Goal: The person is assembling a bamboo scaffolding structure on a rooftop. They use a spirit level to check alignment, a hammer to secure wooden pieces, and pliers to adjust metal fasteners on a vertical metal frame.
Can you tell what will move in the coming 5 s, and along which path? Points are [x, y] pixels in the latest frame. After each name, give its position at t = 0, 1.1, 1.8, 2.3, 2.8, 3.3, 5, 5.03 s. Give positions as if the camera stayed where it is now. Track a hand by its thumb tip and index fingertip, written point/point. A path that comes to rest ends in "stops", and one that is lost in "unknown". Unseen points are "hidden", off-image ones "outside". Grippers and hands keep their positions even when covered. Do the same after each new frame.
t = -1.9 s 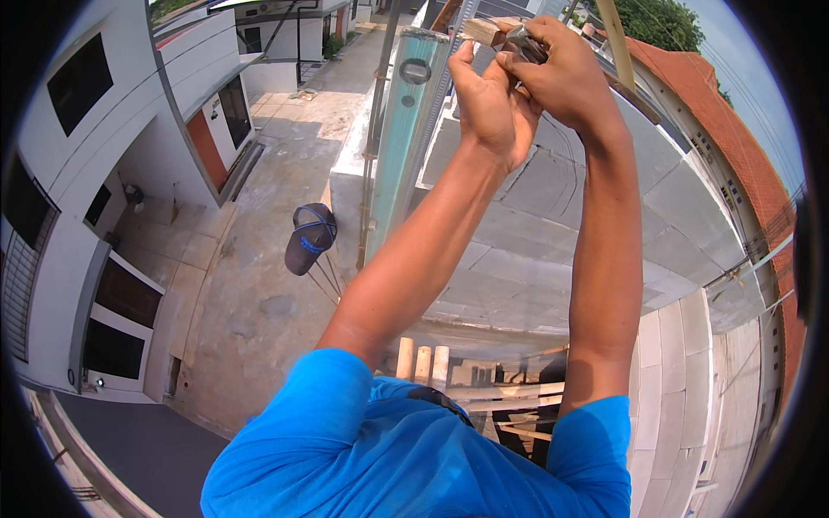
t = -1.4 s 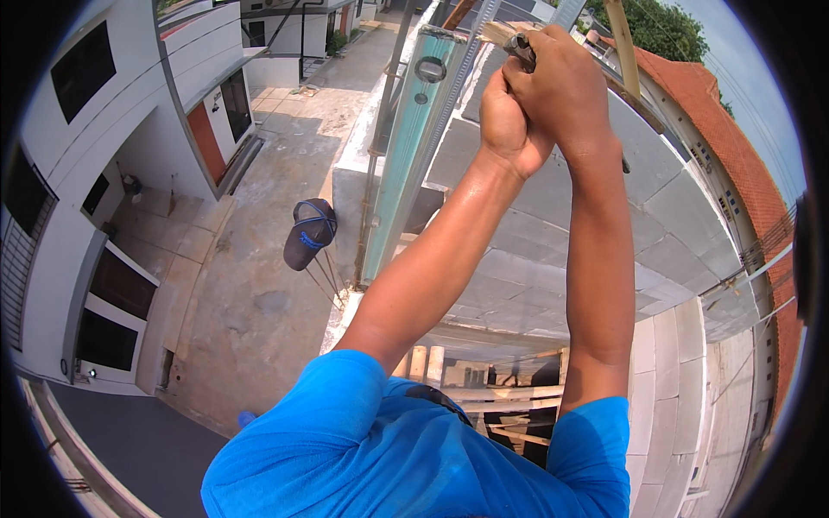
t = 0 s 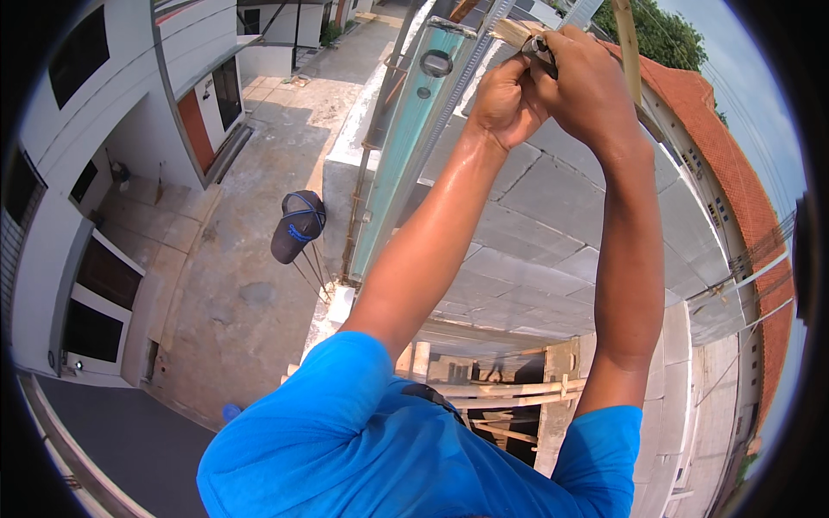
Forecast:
black pincer pliers with orange bands: [544, 54] [566, 60] [546, 70] [541, 69] [536, 129] [548, 139] [561, 252] [570, 236]
thin tie wire: hidden hidden hidden [560, 159] [523, 104] [529, 91] stops
left hand: [528, 52]/[551, 44] [527, 47]/[534, 55] [528, 45]/[525, 51] [508, 33]/[475, 2] [505, 36]/outside [463, 167]/[456, 143] [458, 234]/[444, 207] [461, 206]/[442, 171]
right hand: [538, 60]/[545, 46] [548, 58]/[539, 36] [546, 61]/[535, 43] [524, 57]/[527, 42] [521, 43]/[517, 51] [575, 60]/[550, 65] [561, 289]/[558, 263] [573, 277]/[569, 248]

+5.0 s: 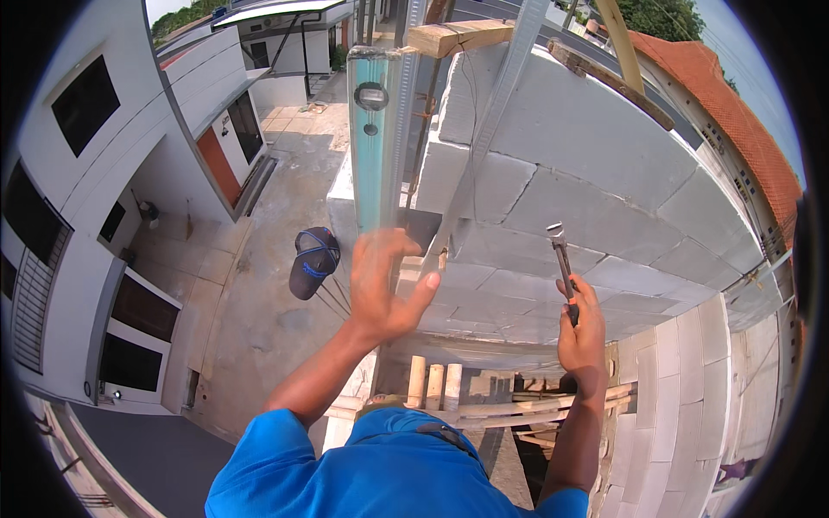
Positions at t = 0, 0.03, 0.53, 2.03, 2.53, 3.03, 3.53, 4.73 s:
black pincer pliers with orange bands: [566, 272] [573, 254] [542, 77] [531, 73] [524, 60] [522, 75] [515, 106] [528, 56]
thin tie wire: [471, 110] [471, 110] [471, 110] [624, 30] hidden hidden hidden hidden
left hand: [434, 274]/[415, 247] [428, 246]/[400, 213] [428, 67]/[391, 12] [443, 61]/[414, 32] [440, 61]/[413, 33] [437, 64]/[413, 31] [439, 59]/[416, 29] [435, 47]/[427, 27]
right hand: [568, 313]/[563, 284] [579, 300]/[573, 268] [614, 117]/[593, 85] [576, 121]/[555, 47] [558, 79]/[550, 48] [543, 118]/[547, 117] [551, 174]/[542, 103] [580, 77]/[568, 48]

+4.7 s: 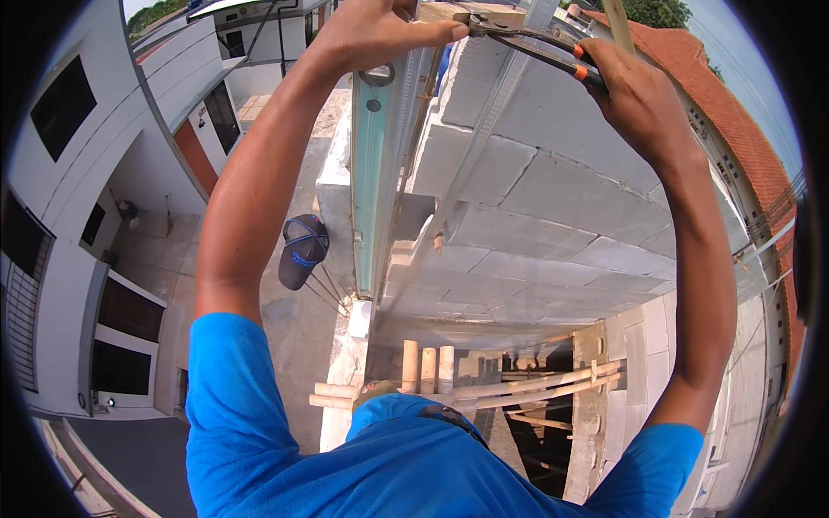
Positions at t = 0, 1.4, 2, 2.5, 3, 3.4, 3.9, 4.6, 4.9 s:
black pincer pliers with orange bands: [544, 49] hidden hidden [552, 48] [537, 64] [548, 65] [555, 76] [555, 42] [549, 53]

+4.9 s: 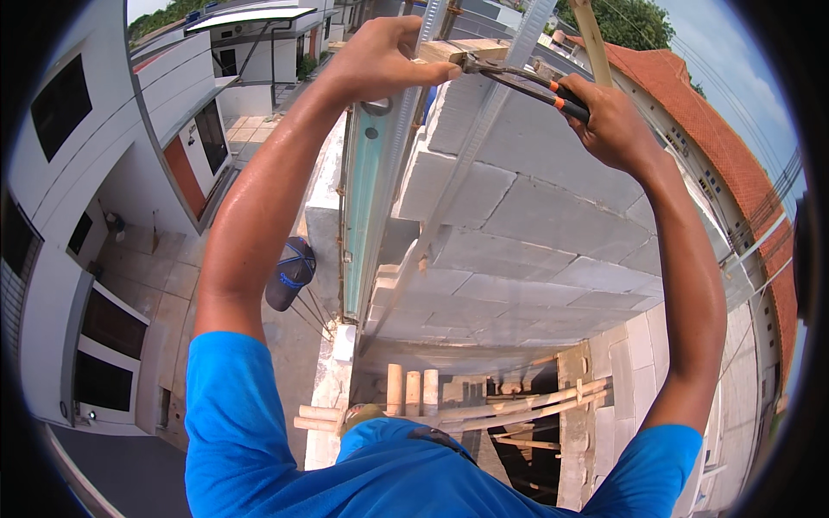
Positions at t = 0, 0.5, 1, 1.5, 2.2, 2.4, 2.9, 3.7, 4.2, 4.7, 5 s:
black pincer pliers with orange bands: [531, 84] [529, 111] [538, 116] [537, 104] [534, 94] [553, 109] [567, 118] [567, 133] [537, 276] [503, 346] [497, 353]
thin tie wire: hidden [520, 147] [531, 160] [609, 142] [610, 129] [608, 131] hidden hidden [518, 246] hidden hidden
left hand: [457, 81]/[430, 48] [466, 83]/[437, 48] [445, 101]/[410, 20] [427, 122]/[363, 63] [440, 114]/[381, 56] [547, 93]/[550, 60] [570, 92]/[563, 73] [566, 118]/[567, 98] [489, 292]/[482, 304] [461, 352]/[448, 355] outside/[504, 412]
right hand: [566, 109]/[568, 94] [548, 168]/[554, 131] [569, 163]/[565, 107] [547, 136]/[570, 135] [547, 121]/[566, 117] [553, 122]/[568, 122] [549, 118]/[561, 116] [547, 135]/[559, 146] [512, 297]/[502, 293] [478, 355]/[478, 355] [471, 364]/[472, 365]

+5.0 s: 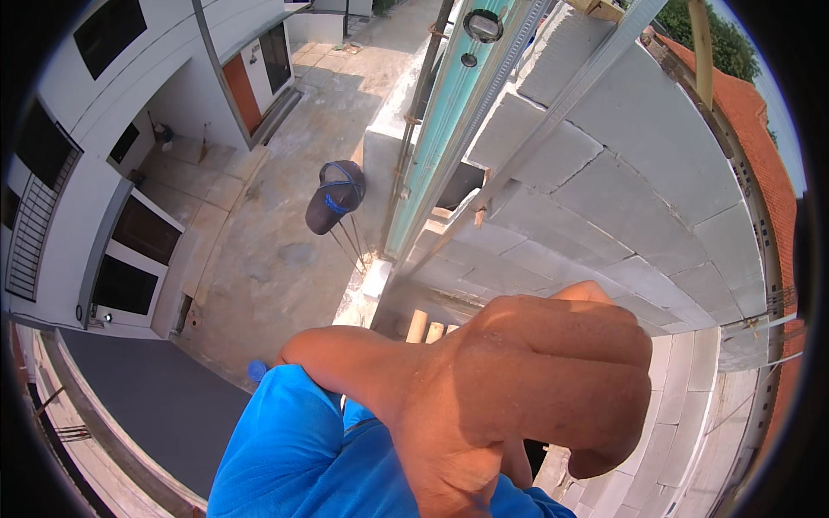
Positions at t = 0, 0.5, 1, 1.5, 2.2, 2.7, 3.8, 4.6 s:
black pincer pliers with orange bands: [533, 331] [520, 338] [516, 342] [511, 344] [501, 340] [497, 342] hidden [523, 328]
left hand: outside/[572, 431] [587, 16]/outside [573, 11]/outside [598, 12]/outside [577, 18]/outside [580, 16]/outside outside/[560, 335] [532, 306]/[514, 284]
right hand: [503, 336]/[503, 337] [497, 344]/[496, 344] [493, 348]/[492, 350] [490, 349]/[490, 349] [480, 347]/[480, 347] [475, 348]/[475, 348] [475, 352]/[475, 353] [494, 339]/[494, 339]

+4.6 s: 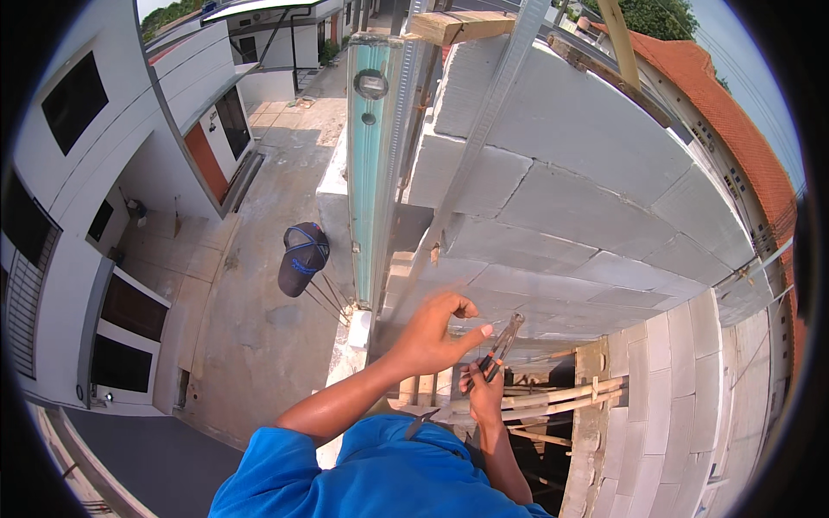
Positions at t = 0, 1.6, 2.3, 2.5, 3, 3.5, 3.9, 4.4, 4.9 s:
black pincer pliers with orange bands: [499, 350] [322, 356] [336, 338] [339, 335] [336, 337] [357, 325] [391, 316] [340, 254] [366, 4]
left hand: [487, 332]/[468, 313] [328, 345]/[331, 357] [355, 338]/[356, 348] [358, 336]/[359, 345] [355, 335]/[356, 345] [381, 332]/[382, 339] [418, 322]/[419, 335] [381, 251]/[374, 268] [460, 57]/[381, 29]
right hand: [471, 366]/[472, 366] [543, 21]/[518, 9] [538, 36]/[499, 16] [537, 32]/[502, 12] [542, 32]/[501, 9] [596, 49]/[585, 33] [425, 374]/[439, 330] [595, 238]/[593, 217] [614, 78]/[607, 65]

